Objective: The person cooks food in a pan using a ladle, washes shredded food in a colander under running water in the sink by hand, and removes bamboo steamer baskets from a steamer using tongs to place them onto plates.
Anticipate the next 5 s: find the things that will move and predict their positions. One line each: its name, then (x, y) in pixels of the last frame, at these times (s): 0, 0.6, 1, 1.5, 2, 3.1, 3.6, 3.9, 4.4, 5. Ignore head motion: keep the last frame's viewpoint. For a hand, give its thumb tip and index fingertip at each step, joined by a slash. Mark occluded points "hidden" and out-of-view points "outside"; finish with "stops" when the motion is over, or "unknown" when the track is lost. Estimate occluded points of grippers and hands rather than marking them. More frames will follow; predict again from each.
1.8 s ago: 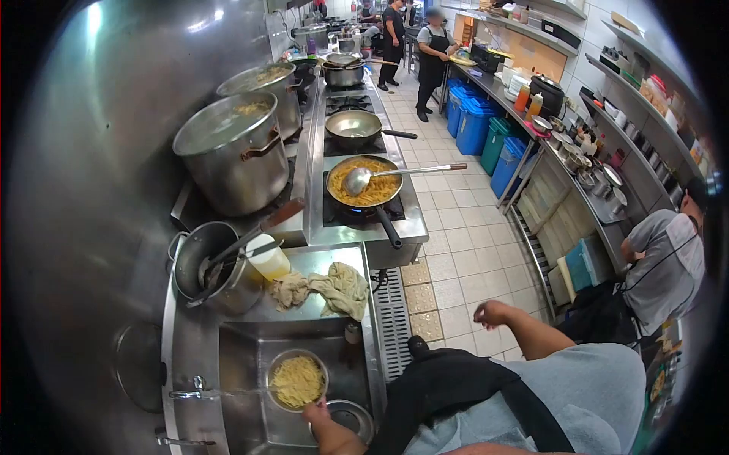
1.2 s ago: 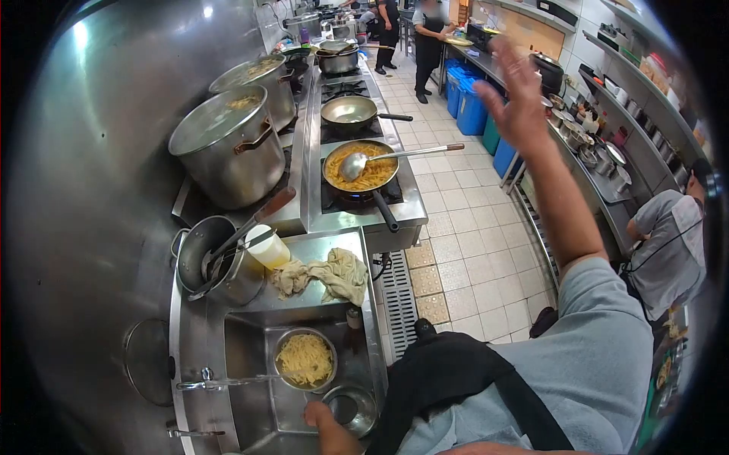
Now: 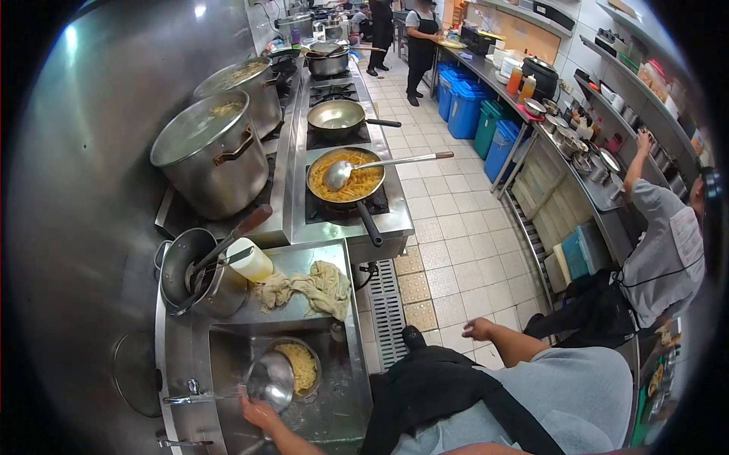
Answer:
metal colander of shredded yellow food: (296, 367) (296, 367) (296, 367) (292, 371) (310, 412) outside outside outside outside hidden
empty steel bowl: (270, 382) (332, 420) (335, 430) stops
left hand: (252, 401)/(242, 388) (308, 420)/(306, 410) (296, 397)/(288, 407) (304, 393)/(303, 392) (327, 437)/(322, 434) outside outside outside outside unknown
right hand: (462, 336)/(466, 329) (464, 326)/(467, 321) (478, 331)/(481, 325) (468, 337)/(471, 330) (409, 334)/(412, 336) (191, 381)/(183, 371) (221, 384)/(233, 390) (281, 411)/(282, 408) (337, 429)/(339, 426) (349, 443)/(346, 434)

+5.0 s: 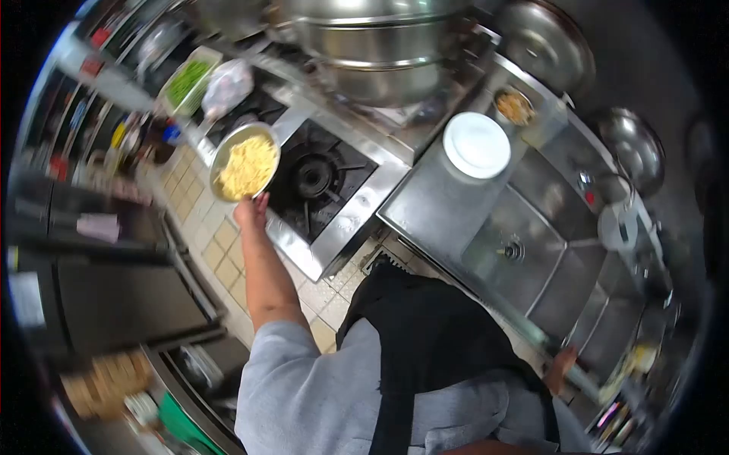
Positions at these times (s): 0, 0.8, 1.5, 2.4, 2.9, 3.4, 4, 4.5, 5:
metal colander of shredded yellow food: (246, 164) (247, 148) stops
metal tongs: hidden (555, 335) (671, 266) outside outside outside (512, 138) (517, 139) (522, 153)
bamboo basket of pink meat dumplings: hidden hidden hidden outside outside outside (479, 134) (478, 149) (475, 138)
left hand: (248, 193)/(251, 194) (444, 160)/(446, 159) outside outside outside outside outside outside outside
right hand: (569, 343)/(569, 343) (573, 337)/(574, 336) (658, 277)/(657, 261) outside outside outside (522, 149)/(526, 148) (505, 156)/(508, 163) (506, 155)/(508, 158)

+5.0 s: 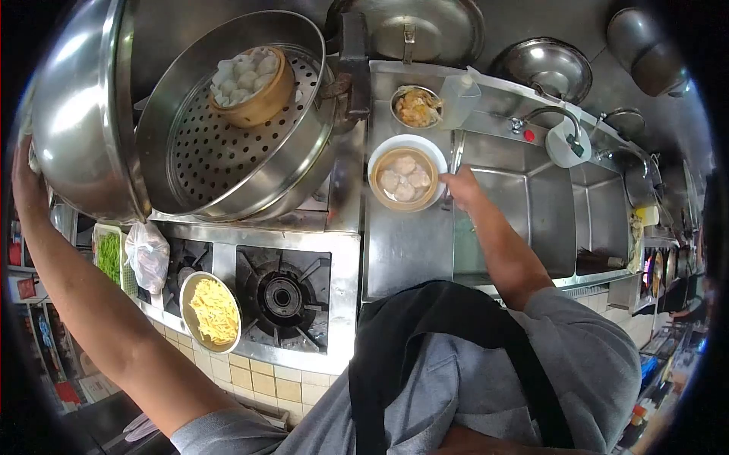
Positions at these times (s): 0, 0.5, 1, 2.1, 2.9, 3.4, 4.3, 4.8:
metal tongs: (456, 159) (453, 228) (398, 1) (211, 39) (254, 72) (270, 85) (255, 72) (267, 56)
domed steel steamer lid: (89, 111) (100, 122) (100, 130) (77, 156) (85, 149) (83, 160) (88, 158) (94, 154)
bamboo basket of pink meat dumplings: (404, 179) (411, 258) stops
bamboo basket of white dumplings: (251, 84) (251, 84) (251, 84) (210, 97) (251, 121) (242, 124) (242, 124) (250, 109)
round white plate: (408, 172) (409, 249) stops
right hand: (442, 173)/(445, 172) (443, 247)/(439, 243) (434, 19)/(422, 5) (230, 31)/(246, 21) (273, 55)/(277, 46) (293, 65)/(276, 58) (272, 58)/(260, 50) (273, 47)/(276, 39)

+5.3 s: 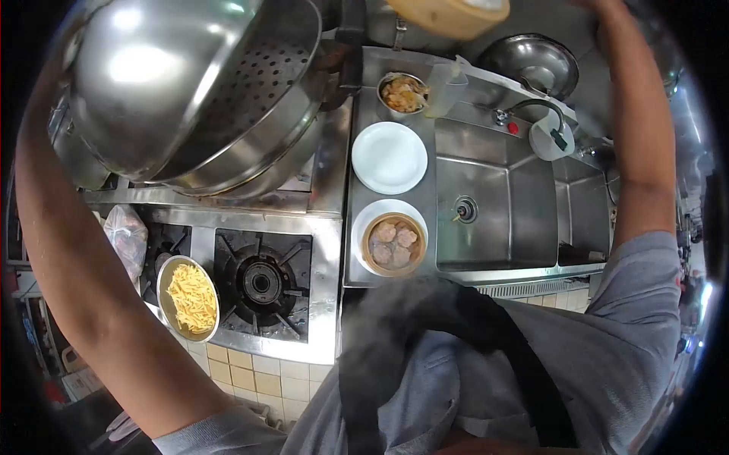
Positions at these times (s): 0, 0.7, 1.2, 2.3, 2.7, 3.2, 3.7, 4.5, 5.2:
metal tongs: (360, 71) (450, 132) (564, 234) (545, 240) (530, 207) (419, 223) (416, 216) (425, 216) (560, 223)
domed steel steamer lid: (160, 82) (178, 163) stops
bamboo basket of white dumplings: (450, 14) (391, 154) stops
right hand: outside (466, 140)/(466, 140) (566, 242)/(568, 239) (550, 240)/(557, 237) (534, 220)/(533, 204) (443, 225)/(435, 209) (438, 217)/(428, 210) (445, 217)/(436, 207) (562, 234)/(566, 230)

